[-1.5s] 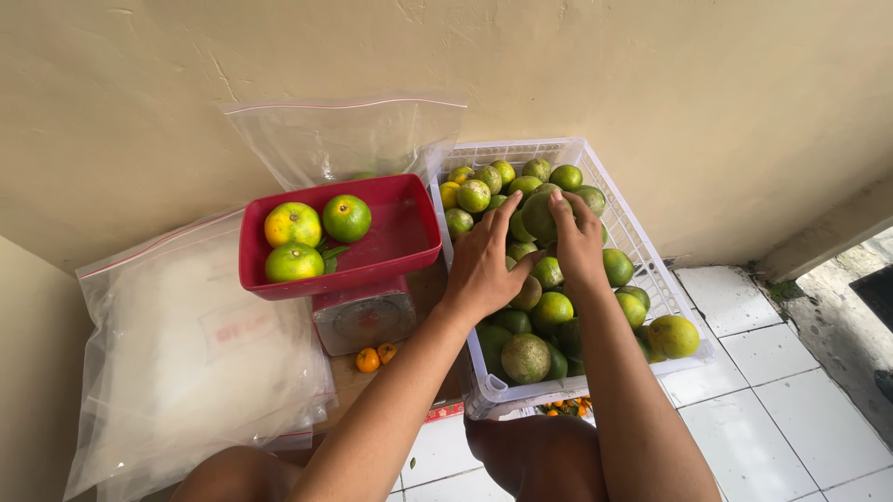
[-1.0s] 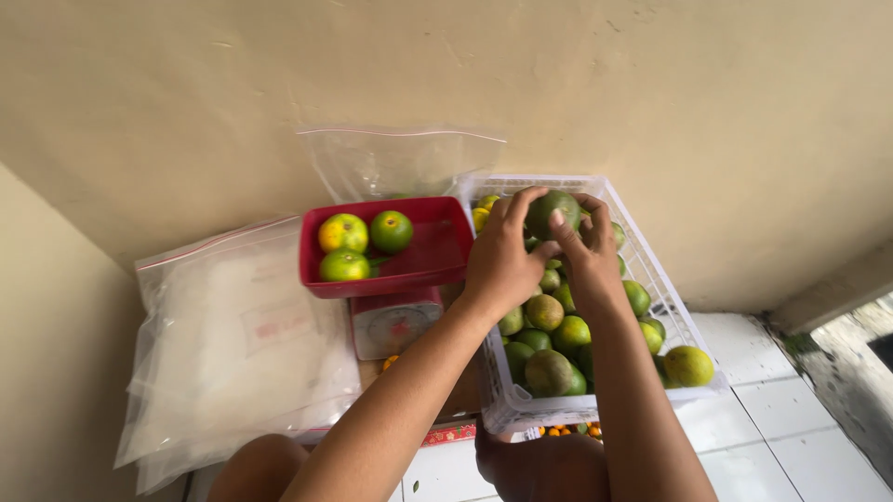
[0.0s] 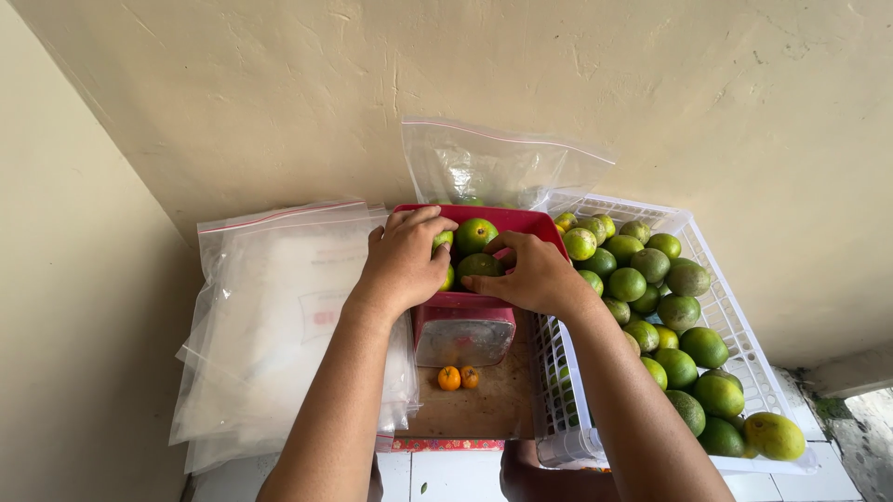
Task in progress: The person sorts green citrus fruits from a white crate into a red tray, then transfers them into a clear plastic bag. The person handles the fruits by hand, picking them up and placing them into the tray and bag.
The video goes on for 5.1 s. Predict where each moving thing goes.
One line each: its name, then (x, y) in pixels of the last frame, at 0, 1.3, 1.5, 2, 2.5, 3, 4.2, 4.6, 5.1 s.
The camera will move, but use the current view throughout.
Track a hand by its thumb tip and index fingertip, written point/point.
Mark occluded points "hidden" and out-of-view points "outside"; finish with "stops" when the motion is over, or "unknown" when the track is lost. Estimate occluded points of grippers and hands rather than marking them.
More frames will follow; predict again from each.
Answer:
medium green citrus fruit: hidden hidden hidden hidden (637, 283) (637, 283) (651, 288) (663, 290) (656, 285)
left hand: (443, 250)/(453, 229) (480, 256)/(483, 230) (522, 266)/(525, 238) (615, 332)/(634, 311) (586, 318)/(582, 291) (589, 326)/(580, 295) (612, 245)/(627, 264) (640, 258)/(625, 263) (632, 294)/(597, 251)
right hand: (464, 278)/(488, 251) (496, 259)/(500, 233) (536, 258)/(539, 234) (624, 288)/(626, 278) (590, 308)/(596, 263) (586, 311)/(596, 266) (700, 271)/(663, 262) (652, 282)/(666, 270) (693, 273)/(668, 260)

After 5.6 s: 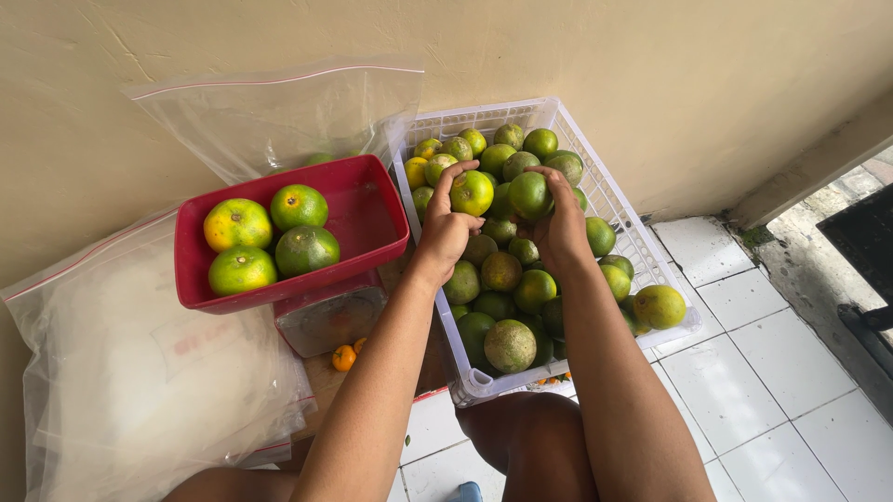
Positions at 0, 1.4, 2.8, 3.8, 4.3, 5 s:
grayish green citrus fruit: hidden hidden (559, 209) (557, 209) (509, 194) (515, 198)
left hand: (480, 220)/(475, 163) (461, 173)/(470, 169) (451, 171)/(458, 161) (456, 174)/(460, 164) (469, 171)/(465, 166) (479, 178)/(471, 173)
right hand: (554, 174)/(530, 168) (562, 172)/(538, 178) (509, 239)/(527, 224) (547, 233)/(571, 201) (493, 216)/(517, 171) (548, 167)/(500, 189)

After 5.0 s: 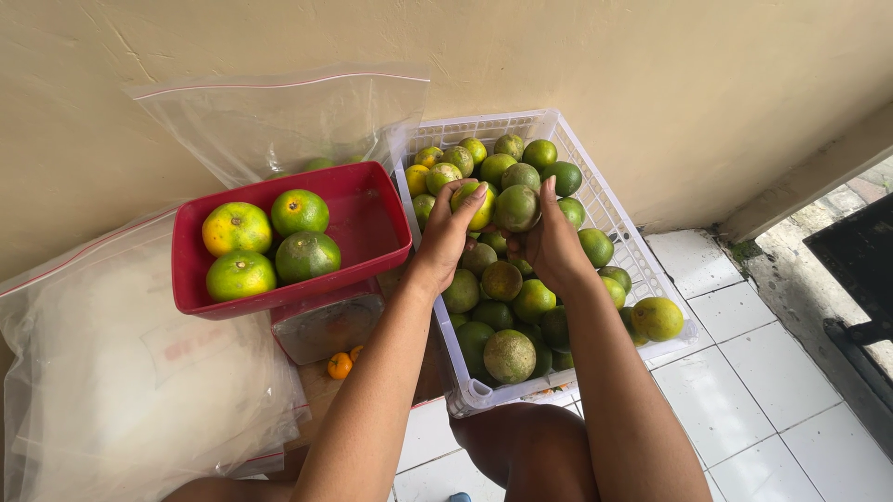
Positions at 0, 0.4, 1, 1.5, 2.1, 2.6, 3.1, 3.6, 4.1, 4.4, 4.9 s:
glossy yellow-green citrus fruit: (473, 205) (438, 190) (449, 190) (461, 187) (469, 197) (446, 191) (453, 198) (453, 198) (455, 198) (463, 195) (468, 197)
grayish green citrus fruit: (516, 208) (535, 208) hidden hidden hidden hidden hidden hidden hidden hidden hidden
deep green citrus fruit: hidden hidden hidden hidden hidden hidden hidden (490, 204) (506, 198) (516, 194) (521, 191)
left hand: (481, 186)/(473, 181) (444, 177)/(423, 171) (455, 178)/(434, 166) (476, 182)/(447, 162) (485, 193)/(466, 172) (440, 180)/(430, 160) (455, 185)/(444, 164) (451, 186)/(443, 169) (452, 184)/(445, 168) (456, 177)/(455, 167) (464, 178)/(469, 171)
right hand: (550, 178)/(502, 198) (518, 186)/(525, 207) (506, 206)/(502, 231) (512, 211)/(510, 220) (533, 206)/(537, 185) (490, 216)/(480, 187) (497, 222)/(477, 179) (506, 232)/(493, 186) (493, 226)/(511, 175) (498, 201)/(520, 164) (522, 176)/(529, 166)

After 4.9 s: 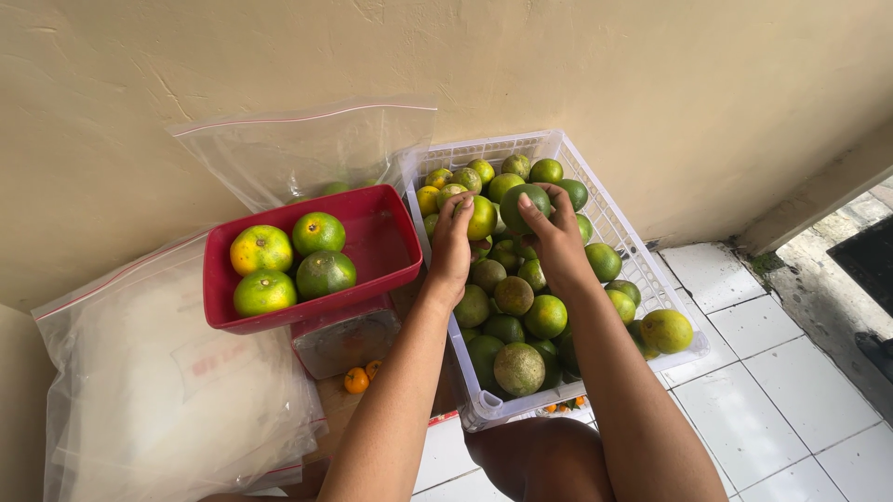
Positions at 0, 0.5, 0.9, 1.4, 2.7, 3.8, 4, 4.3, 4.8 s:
glossy yellow-green citrus fruit: (474, 216) (470, 216) (463, 214) (468, 216) (497, 240) stops
deep green citrus fruit: (525, 209) (518, 211) (513, 209) (522, 215) (546, 210) (512, 204) (496, 202) (470, 180) (368, 211)
left hand: (470, 198)/(475, 191) (473, 199)/(473, 187) (438, 195)/(461, 188) (495, 215)/(466, 192) (514, 257)/(499, 218) (513, 226)/(488, 181) (511, 239)/(468, 181) (438, 241)/(436, 158) (314, 237)/(309, 199)
right hand: (525, 195)/(532, 185) (528, 194)/(522, 185) (496, 214)/(517, 186) (507, 205)/(531, 193) (551, 189)/(553, 185) (509, 199)/(527, 180) (502, 185)/(507, 172) (437, 183)/(469, 151) (358, 247)/(354, 191)

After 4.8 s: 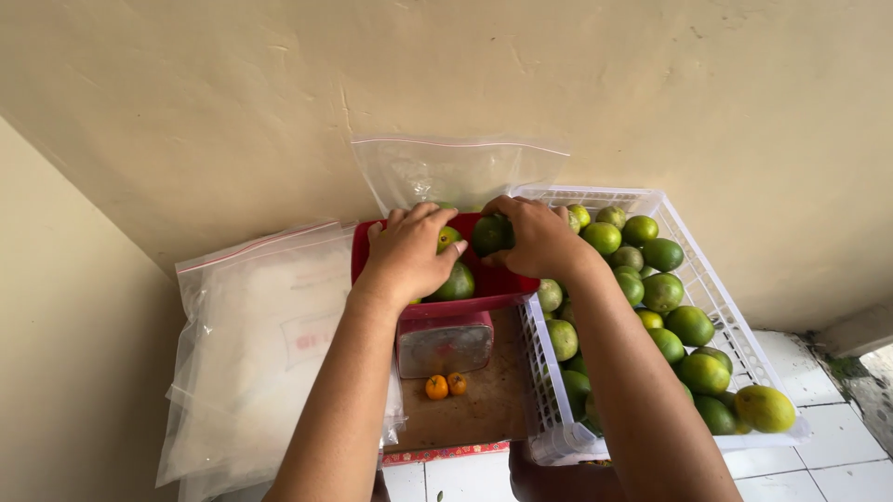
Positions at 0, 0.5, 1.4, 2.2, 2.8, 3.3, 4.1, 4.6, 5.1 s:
glossy yellow-green citrus fruit: (601, 289) (601, 289) (601, 289) (601, 289) (615, 272) (642, 267) (641, 267) (640, 262) (634, 271)
pale mottled yellow-green citrus fruit: (563, 238) (563, 238) (563, 238) (563, 238) (563, 238) (568, 245) (606, 250) (581, 247) (582, 250)
left hand: (458, 248)/(454, 214) (453, 252)/(451, 227) (575, 270)/(591, 249) (579, 278)/(593, 244) (561, 260)/(574, 240) (556, 279)/(576, 238) (621, 257)/(592, 235) (567, 228)/(581, 226) (593, 241)/(584, 225)
right hand: (484, 264)/(487, 214) (486, 260)/(480, 221) (610, 262)/(612, 238) (621, 304)/(613, 261) (594, 292)/(612, 252) (617, 277)/(646, 245) (610, 272)/(629, 249) (657, 248)/(636, 242) (626, 263)/(629, 247)

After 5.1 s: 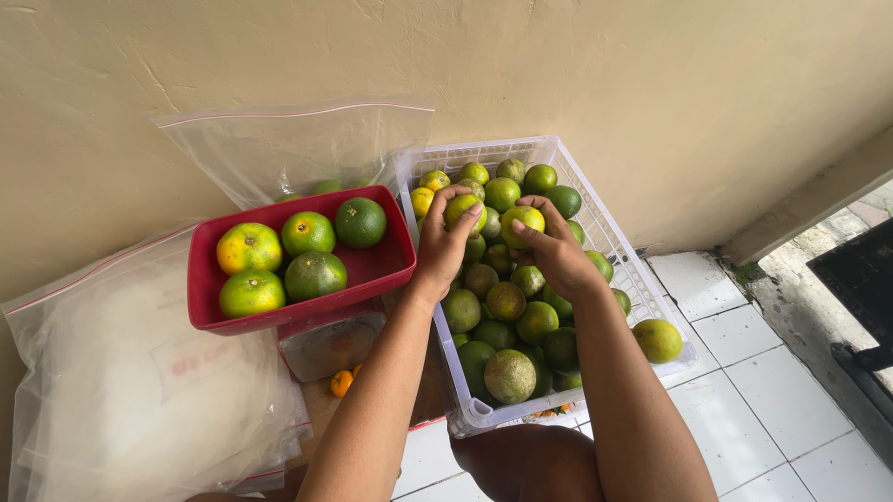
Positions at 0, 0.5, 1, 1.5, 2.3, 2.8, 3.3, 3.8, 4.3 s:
glossy yellow-green citrus fruit: (522, 227) (517, 221) (536, 220) (533, 220) (520, 216) (536, 216) (537, 217) (520, 219) (430, 205)
pale mottled yellow-green citrus fruit: (465, 215) (468, 212) (476, 227) (472, 221) (468, 213) (487, 227) (495, 248) hidden hidden
left hand: (476, 203)/(467, 186) (468, 199)/(465, 188) (467, 196)/(491, 208) (494, 241)/(482, 207) (477, 235)/(474, 185) (513, 245)/(481, 207) (514, 259)/(498, 226) (526, 243)/(500, 201) (384, 227)/(395, 195)
right hand: (511, 222)/(517, 202) (509, 223)/(521, 205) (553, 199)/(533, 197) (515, 213)/(536, 197) (519, 211)/(524, 194) (530, 206)/(542, 193) (536, 203)/(546, 193) (542, 188)/(527, 187) (419, 230)/(437, 174)

